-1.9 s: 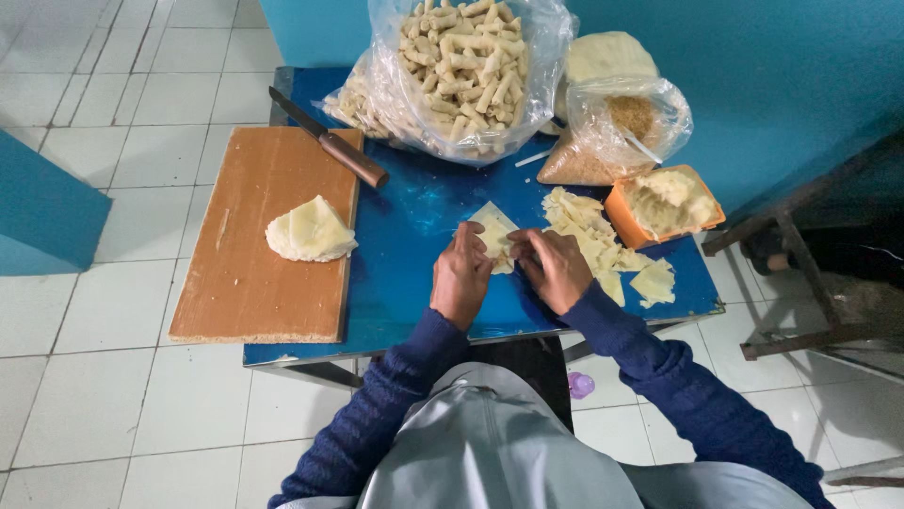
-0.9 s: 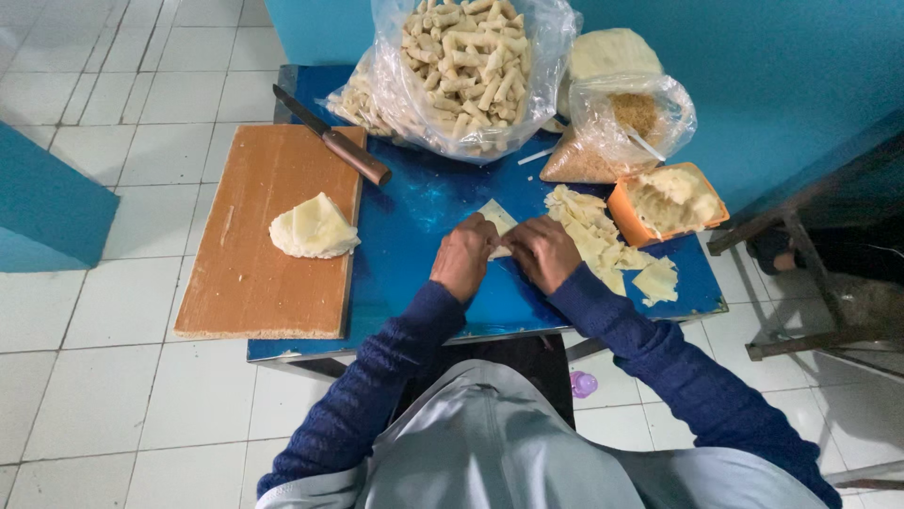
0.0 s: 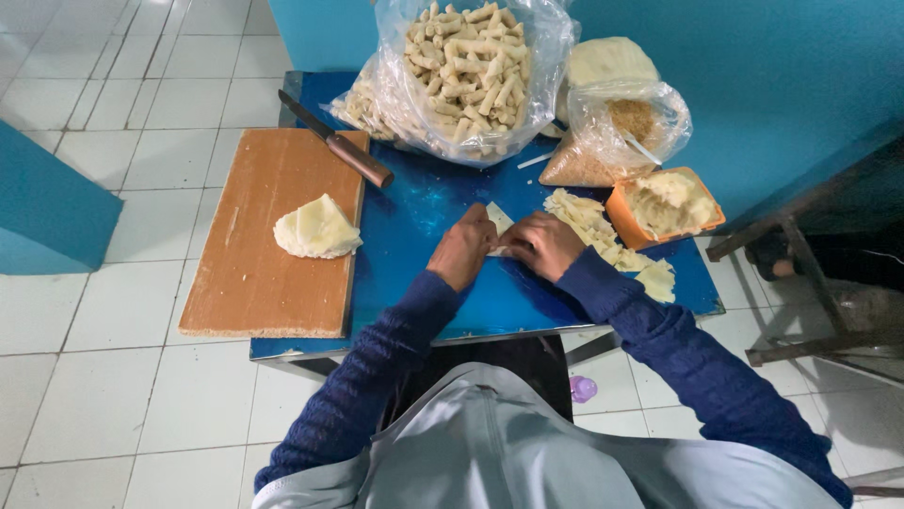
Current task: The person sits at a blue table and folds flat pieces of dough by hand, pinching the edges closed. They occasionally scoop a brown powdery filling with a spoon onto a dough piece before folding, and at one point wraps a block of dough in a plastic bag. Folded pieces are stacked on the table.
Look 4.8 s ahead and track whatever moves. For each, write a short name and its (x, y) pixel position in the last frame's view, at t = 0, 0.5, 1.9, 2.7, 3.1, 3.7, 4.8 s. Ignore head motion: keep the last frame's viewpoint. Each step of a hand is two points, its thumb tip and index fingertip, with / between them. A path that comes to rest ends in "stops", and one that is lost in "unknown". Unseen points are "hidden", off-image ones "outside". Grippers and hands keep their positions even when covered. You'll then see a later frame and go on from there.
white plastic spoon: (640, 148) (640, 148) hidden (641, 145) (634, 131) (667, 142) (672, 139)
thin dough wrapper with filling: (499, 245) (497, 244) (519, 86) hidden hidden hidden hidden
left hand: (489, 244)/(491, 243) (491, 252)/(490, 243) (497, 285)/(501, 253) (496, 284)/(500, 254) (494, 284)/(499, 253) (478, 258)/(461, 240) (477, 246)/(471, 230)
right hand: (507, 253)/(506, 242) (510, 250)/(503, 243) (547, 101)/(544, 62) (650, 148)/(650, 147) (637, 122)/(635, 123) (682, 148)/(687, 147) (699, 159)/(697, 154)

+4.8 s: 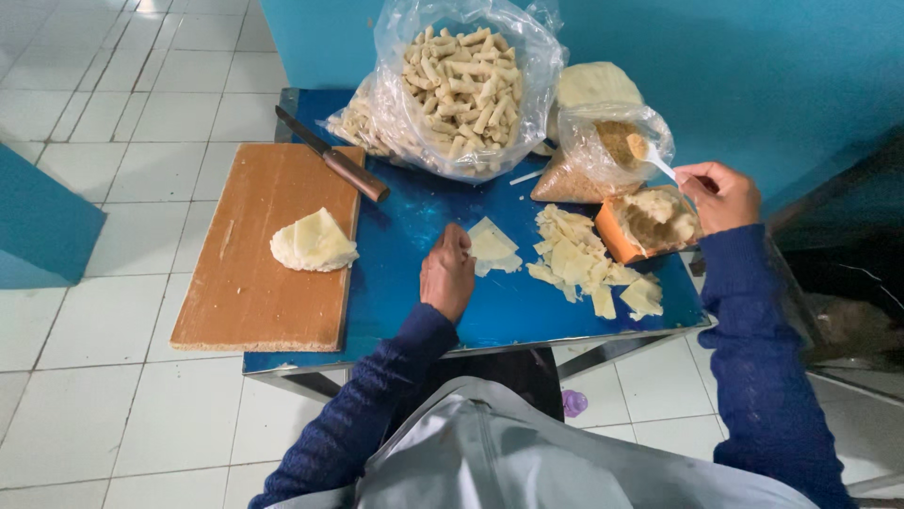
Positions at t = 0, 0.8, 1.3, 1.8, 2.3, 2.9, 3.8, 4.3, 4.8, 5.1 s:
white plastic spoon: (655, 158) (505, 255) (517, 255) (645, 133) (631, 151) stops
left hand: (469, 260)/(463, 245) (475, 261)/(465, 235) (474, 257)/(466, 232) (478, 275)/(476, 244) (477, 278)/(480, 247) (483, 282)/(482, 253) (481, 256)/(478, 252) (483, 253)/(479, 247) stops
right hand: (681, 178)/(679, 173) (536, 259)/(533, 255) (551, 257)/(548, 253) (671, 137)/(669, 140) (519, 264)/(523, 251) (505, 266)/(501, 261) (495, 257)/(495, 254) (496, 256)/(494, 247) (492, 254)/(494, 246) (502, 250)/(495, 239)

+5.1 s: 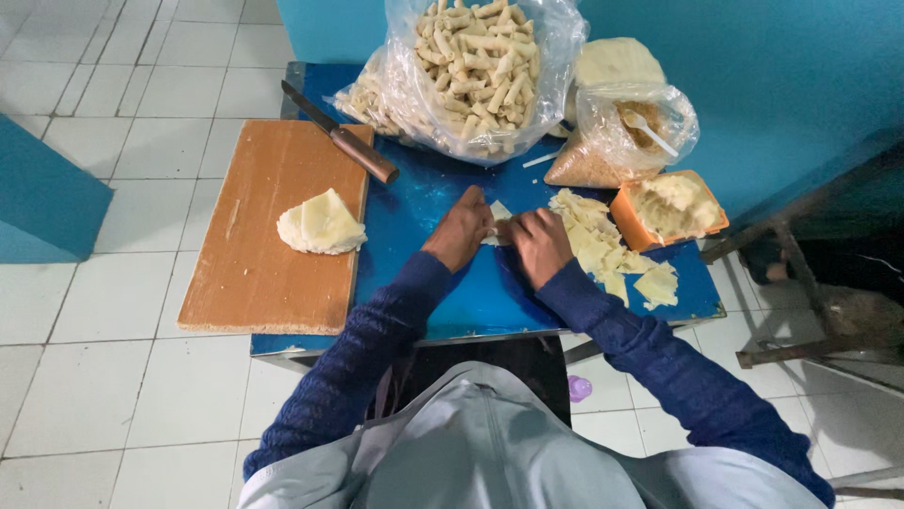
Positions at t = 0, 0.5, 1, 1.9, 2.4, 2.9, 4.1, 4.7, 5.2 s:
white plastic spoon: (651, 133) (651, 133) (651, 133) (643, 133) (650, 128) (666, 132) (504, 262) (637, 158) (651, 151)
thin dough wrapper with filling: (499, 228) (491, 211) (520, 195) (536, 60) stops
thin dough wrapper with filling: hidden (496, 229) (496, 229) (499, 245) (493, 253) stops
left hand: (492, 231)/(488, 226) (477, 237)/(464, 220) (480, 234)/(472, 220) (485, 248)/(480, 223) (471, 264)/(468, 228) (464, 266)/(457, 224) (465, 264)/(456, 227) (473, 279)/(471, 240) (474, 278)/(475, 244)
right hand: (512, 234)/(505, 222) (519, 211)/(487, 184) (525, 198)/(520, 162) (648, 142)/(655, 136) (660, 125)/(672, 130) (687, 144)/(688, 139) (538, 267)/(535, 263) (669, 181)/(670, 181) (518, 269)/(523, 260)

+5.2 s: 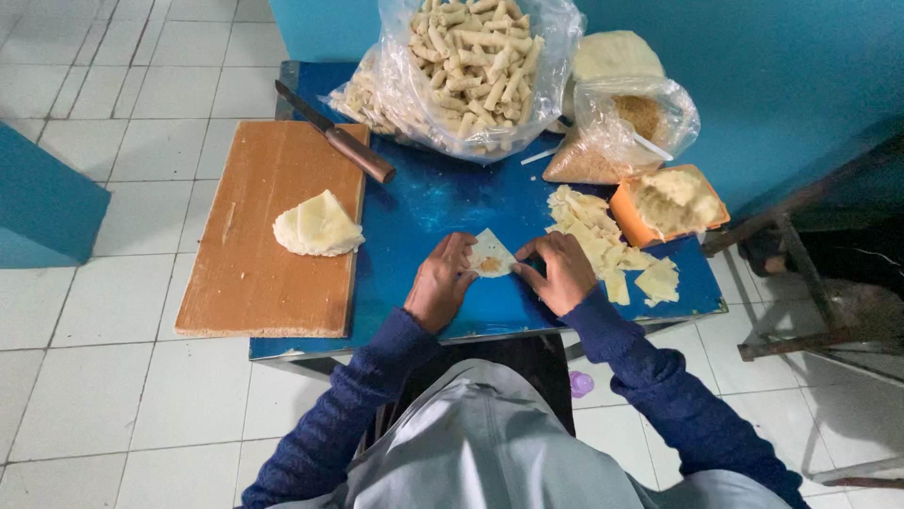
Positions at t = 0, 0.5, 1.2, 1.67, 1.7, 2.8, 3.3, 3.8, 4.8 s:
thin dough wrapper with filling: (490, 256) (485, 255) (486, 256) (487, 250) (487, 250) (485, 246) (481, 231) stops
left hand: (474, 277)/(474, 242) (479, 281)/(477, 245) (479, 272)/(481, 253) (476, 251)/(480, 251) (476, 249)/(480, 249) (477, 245)/(478, 244) (399, 233)/(394, 226) (300, 220)/(282, 212) (322, 231)/(295, 230)
right hand: (517, 266)/(523, 257) (510, 276)/(499, 257) (493, 283)/(496, 254) (498, 255)/(498, 249) (498, 255)/(498, 248) (498, 254)/(493, 241) (507, 238)/(486, 211) (492, 234)/(477, 191) (499, 235)/(486, 196)

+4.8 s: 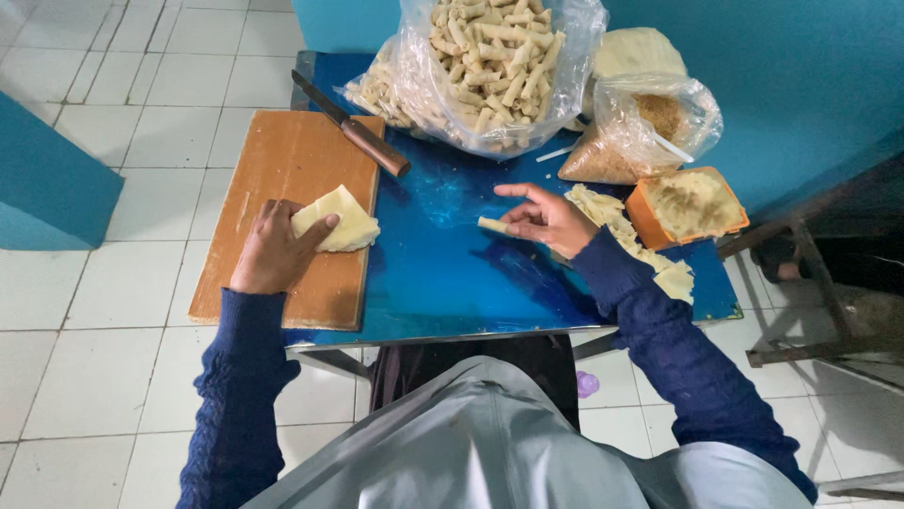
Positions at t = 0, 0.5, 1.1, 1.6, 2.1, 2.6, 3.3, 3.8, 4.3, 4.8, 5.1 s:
stack of dough wedges: (336, 222) (354, 227) (442, 243) (415, 245) (310, 220) stops
small stack of dough wedges: hidden hidden hidden (492, 207) (484, 229) (473, 256) (459, 258) (437, 265) (469, 258) (473, 261) (478, 268)
thin translucent dough sheet: hidden hidden hidden hidden hidden hidden (513, 241) (496, 223) stops
left hand: (333, 223)/(306, 221) (356, 225)/(319, 210) (452, 253)/(432, 225) (396, 252)/(395, 223) (455, 267)/(427, 240) (466, 271)/(472, 255) (451, 267)/(448, 265) (426, 270)/(426, 267) (444, 261)/(463, 254) (462, 264)/(476, 256) (482, 276)/(475, 262)
right hand: (510, 233)/(498, 192) (469, 185)/(474, 115) (474, 245)/(473, 230) (523, 212)/(503, 213) (512, 246)/(511, 239) (490, 271)/(495, 259) (532, 239)/(538, 207) (520, 201)/(522, 165) (483, 275)/(485, 259) (489, 276)/(492, 264) (497, 267)/(495, 269)

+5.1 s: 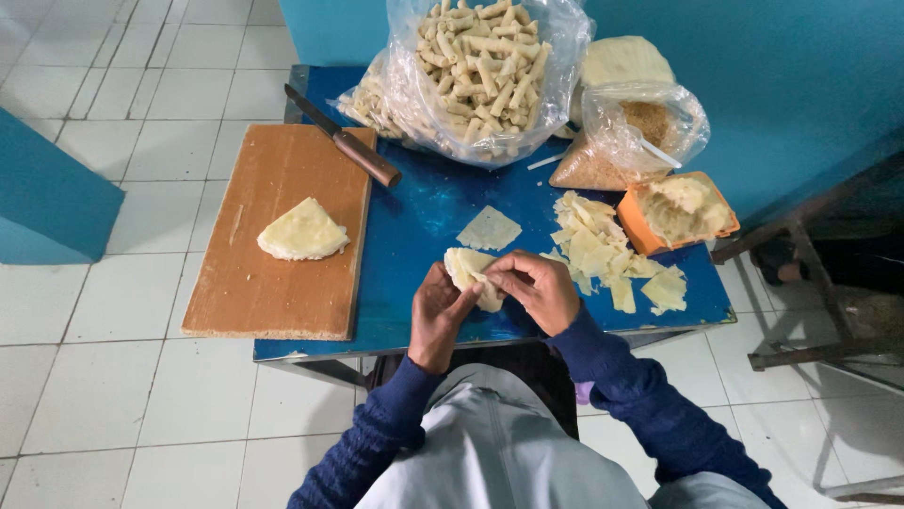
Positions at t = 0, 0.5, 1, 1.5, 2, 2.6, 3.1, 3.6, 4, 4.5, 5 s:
small stack of dough wedges: (473, 276) (472, 271) (474, 271) (471, 279) (457, 271) (467, 266) (475, 273) (474, 274) (475, 272) (451, 265) (435, 270)
torn thin dough sheet: hidden hidden hidden (514, 260) (556, 241) (572, 246) (590, 251) stops
thin translucent dough sheet: hidden hidden hidden hidden hidden hidden hidden hidden hidden (516, 250) (488, 227)
left hand: (477, 283)/(470, 270) (463, 277)/(473, 260) (465, 279)/(475, 263) (458, 285)/(469, 255) (451, 283)/(452, 249) (466, 277)/(460, 250) (476, 283)/(467, 266) (478, 283)/(469, 269) (474, 278)/(472, 269) (436, 269)/(440, 265) (423, 271)/(425, 269)
right hand: (492, 275)/(490, 277) (486, 292)/(487, 278) (492, 281)/(495, 278) (537, 249)/(533, 249) (582, 231)/(571, 225) (554, 267)/(548, 255) (497, 277)/(496, 278) (499, 272)/(491, 276) (499, 274)/(496, 280) (544, 248)/(532, 238) (496, 240)/(498, 236)

